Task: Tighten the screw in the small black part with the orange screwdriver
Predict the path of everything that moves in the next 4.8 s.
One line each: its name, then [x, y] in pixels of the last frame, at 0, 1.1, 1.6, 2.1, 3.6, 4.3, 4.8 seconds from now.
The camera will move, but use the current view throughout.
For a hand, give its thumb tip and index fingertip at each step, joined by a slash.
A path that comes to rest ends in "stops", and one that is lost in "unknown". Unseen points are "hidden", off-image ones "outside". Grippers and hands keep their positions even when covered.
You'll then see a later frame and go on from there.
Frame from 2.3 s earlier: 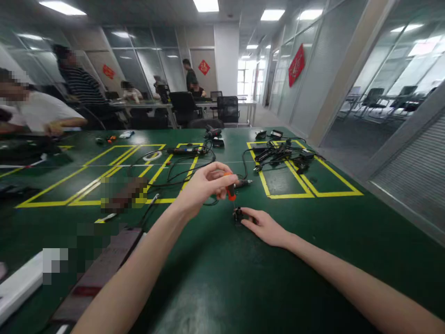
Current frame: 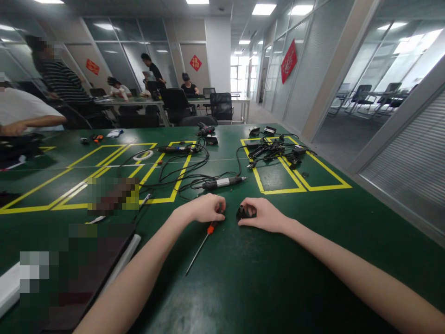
orange-handled screwdriver: [205, 239] [220, 190] [223, 185] [235, 193] [239, 188] [240, 183] [239, 190]
left hand: [223, 220]/[223, 215] [230, 182]/[231, 173] [228, 182]/[224, 173] [239, 189]/[238, 180] [247, 188]/[248, 185] [249, 178]/[242, 184] [248, 187]/[259, 187]

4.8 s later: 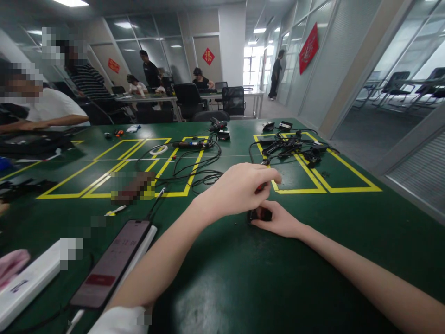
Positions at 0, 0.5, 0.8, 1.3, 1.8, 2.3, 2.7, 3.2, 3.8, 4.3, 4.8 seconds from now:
left hand: [265, 186]/[277, 186] [261, 185]/[271, 180] [262, 183]/[275, 179] [261, 187]/[273, 183] [259, 190]/[273, 184] [263, 184]/[275, 183] stops

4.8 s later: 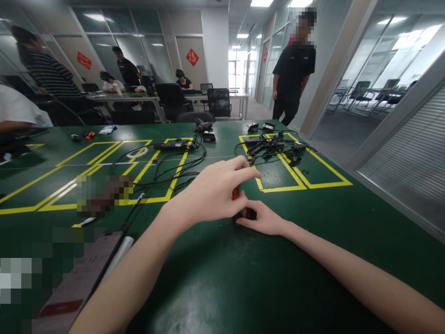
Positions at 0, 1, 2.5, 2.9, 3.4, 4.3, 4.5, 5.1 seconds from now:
left hand: [243, 191]/[258, 180] [242, 190]/[262, 177] [241, 184]/[262, 168] [241, 187]/[259, 177] [239, 191]/[254, 185] [241, 187]/[259, 178] stops

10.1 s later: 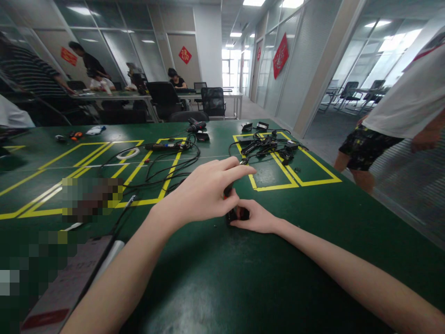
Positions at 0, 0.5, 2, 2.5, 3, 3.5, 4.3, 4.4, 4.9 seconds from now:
left hand: [233, 188]/[255, 175] [235, 189]/[254, 178] [233, 187]/[252, 178] [234, 190]/[251, 179] [235, 190]/[241, 178] [238, 191]/[225, 186] [229, 188]/[236, 183] [233, 189]/[234, 189] [239, 180]/[232, 186]

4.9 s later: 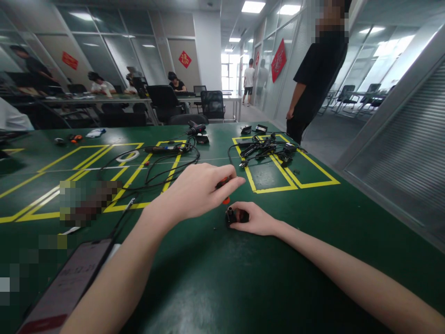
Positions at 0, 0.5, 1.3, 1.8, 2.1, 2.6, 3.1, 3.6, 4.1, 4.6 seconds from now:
orange-handled screwdriver: [226, 198] [227, 188] [225, 191] [225, 191] [225, 191] [226, 195] [225, 192] [227, 196] [225, 197] [225, 192]
left hand: [238, 182]/[231, 188] [233, 189]/[235, 184] [228, 191]/[243, 185] [234, 189]/[246, 182] [232, 187]/[247, 179] [231, 194]/[246, 185] [228, 190]/[245, 183] [234, 190]/[247, 182] [228, 192]/[245, 183] [233, 190]/[247, 177]

